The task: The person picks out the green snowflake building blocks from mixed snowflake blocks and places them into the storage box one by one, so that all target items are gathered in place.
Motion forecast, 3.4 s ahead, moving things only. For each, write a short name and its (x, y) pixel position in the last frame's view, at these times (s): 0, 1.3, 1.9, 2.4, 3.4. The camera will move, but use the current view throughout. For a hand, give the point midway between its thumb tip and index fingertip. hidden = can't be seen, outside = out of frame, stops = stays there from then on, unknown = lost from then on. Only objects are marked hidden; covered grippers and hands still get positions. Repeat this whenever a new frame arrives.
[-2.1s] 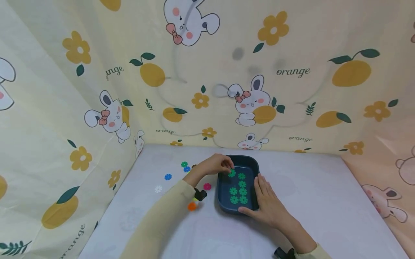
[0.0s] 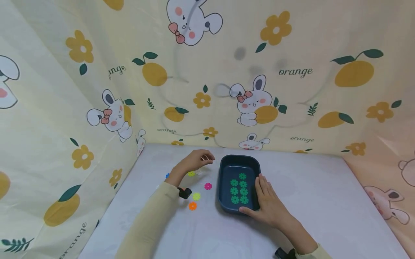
green snowflake block: hidden (186, 164) (188, 162) (208, 158) (235, 169)
left hand: (217, 161) (189, 164) (191, 161) (211, 156) (239, 166)

